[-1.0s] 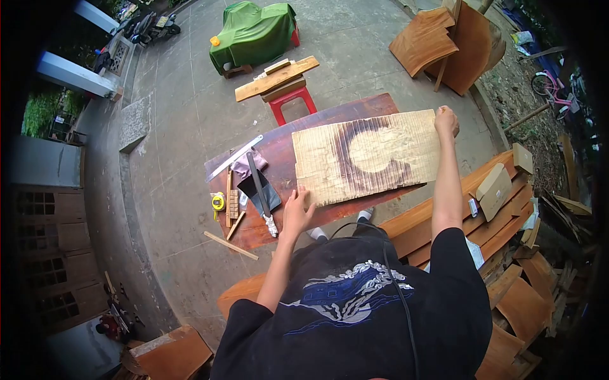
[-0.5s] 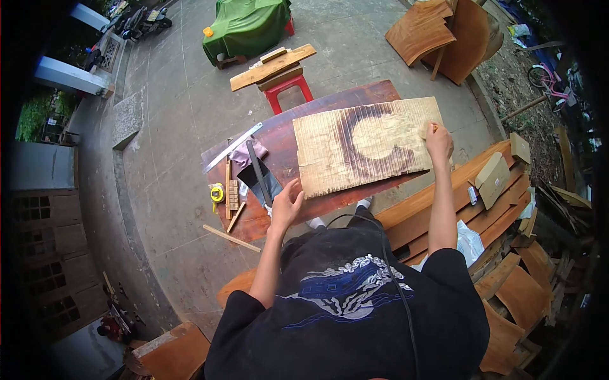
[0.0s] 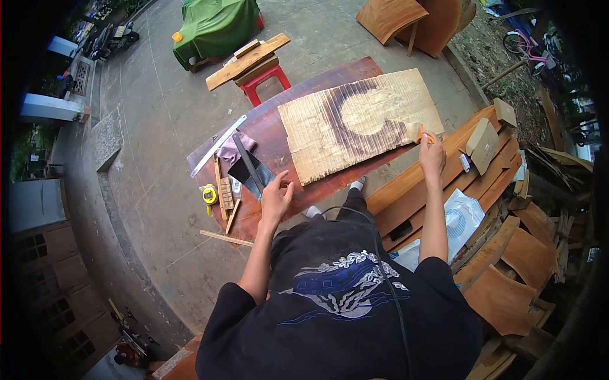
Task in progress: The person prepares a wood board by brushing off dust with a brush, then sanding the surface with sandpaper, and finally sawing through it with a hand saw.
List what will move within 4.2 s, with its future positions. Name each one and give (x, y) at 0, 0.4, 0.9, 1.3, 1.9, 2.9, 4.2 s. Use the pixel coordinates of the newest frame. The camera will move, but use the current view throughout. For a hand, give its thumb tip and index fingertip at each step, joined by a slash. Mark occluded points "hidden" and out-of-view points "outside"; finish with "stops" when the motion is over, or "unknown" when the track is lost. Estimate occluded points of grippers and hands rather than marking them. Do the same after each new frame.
orange-handled paintbrush: (423, 134) (407, 138) (445, 117) (393, 92) (356, 77) (367, 144) (337, 126)
left hand: (292, 184)/(287, 171) (302, 183)/(296, 169) (308, 176)/(296, 160) (316, 168)/(300, 155) (315, 166)/(300, 156) (306, 169)/(294, 156) (287, 182)/(276, 178)
right hand: (420, 136)/(418, 134) (410, 141)/(408, 138) (446, 115)/(445, 113) (398, 90)/(395, 93) (359, 72)/(359, 81) (375, 150)/(370, 145) (341, 133)/(335, 128)

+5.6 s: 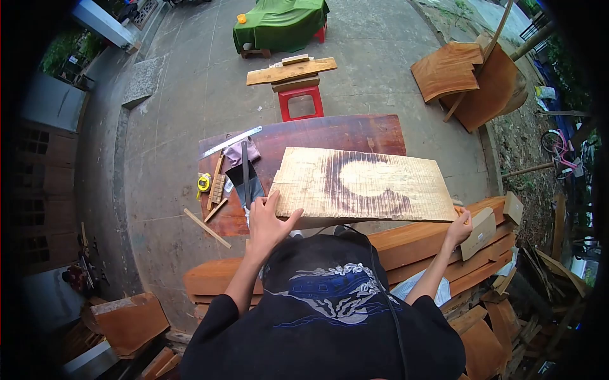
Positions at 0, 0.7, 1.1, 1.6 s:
pale wood board with dark ring mark: (364, 185) (369, 150) (370, 142) (367, 135)
orange-handled paintbrush: (460, 210) (465, 181) (411, 191) (402, 145)
left hand: (298, 213)/(275, 192) (296, 139)/(272, 130) (293, 124)/(273, 115) (281, 124)/(271, 122)
right hand: (468, 210)/(462, 209) (467, 195)/(467, 188) (406, 186)/(406, 183) (398, 163)/(398, 151)

